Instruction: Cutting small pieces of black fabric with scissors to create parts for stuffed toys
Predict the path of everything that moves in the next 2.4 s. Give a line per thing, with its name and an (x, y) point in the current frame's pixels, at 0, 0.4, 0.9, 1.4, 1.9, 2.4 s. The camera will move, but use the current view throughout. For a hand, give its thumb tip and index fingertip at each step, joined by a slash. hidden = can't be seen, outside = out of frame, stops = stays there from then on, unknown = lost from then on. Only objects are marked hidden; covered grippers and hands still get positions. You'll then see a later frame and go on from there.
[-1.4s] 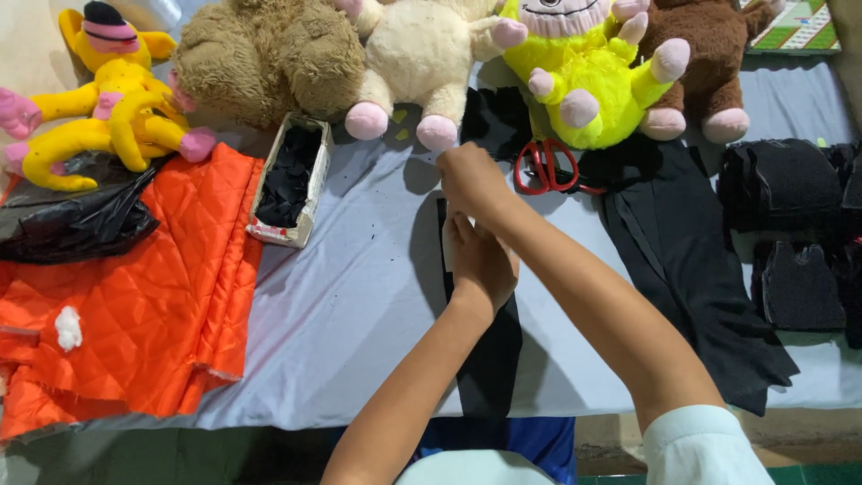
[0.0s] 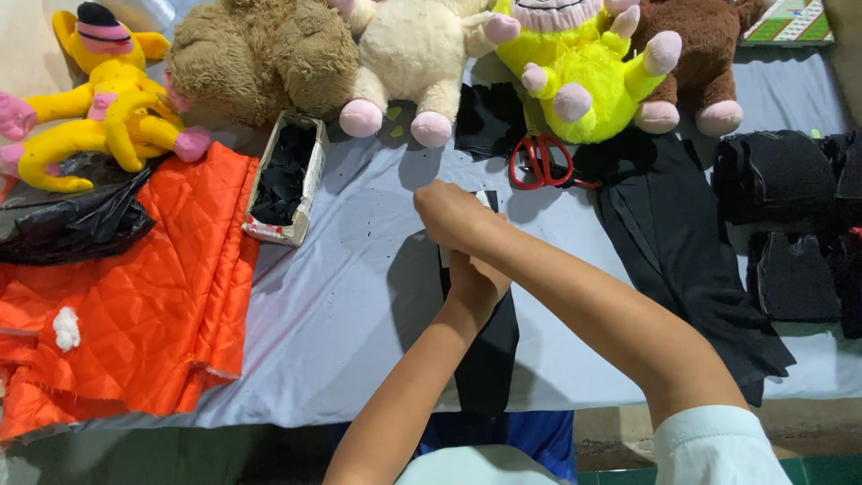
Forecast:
right hand: (442, 219)/(443, 228) (440, 219)/(444, 229) (440, 227)/(445, 235) (440, 247)/(442, 252) (441, 230)/(441, 234) (475, 159)/(468, 155)

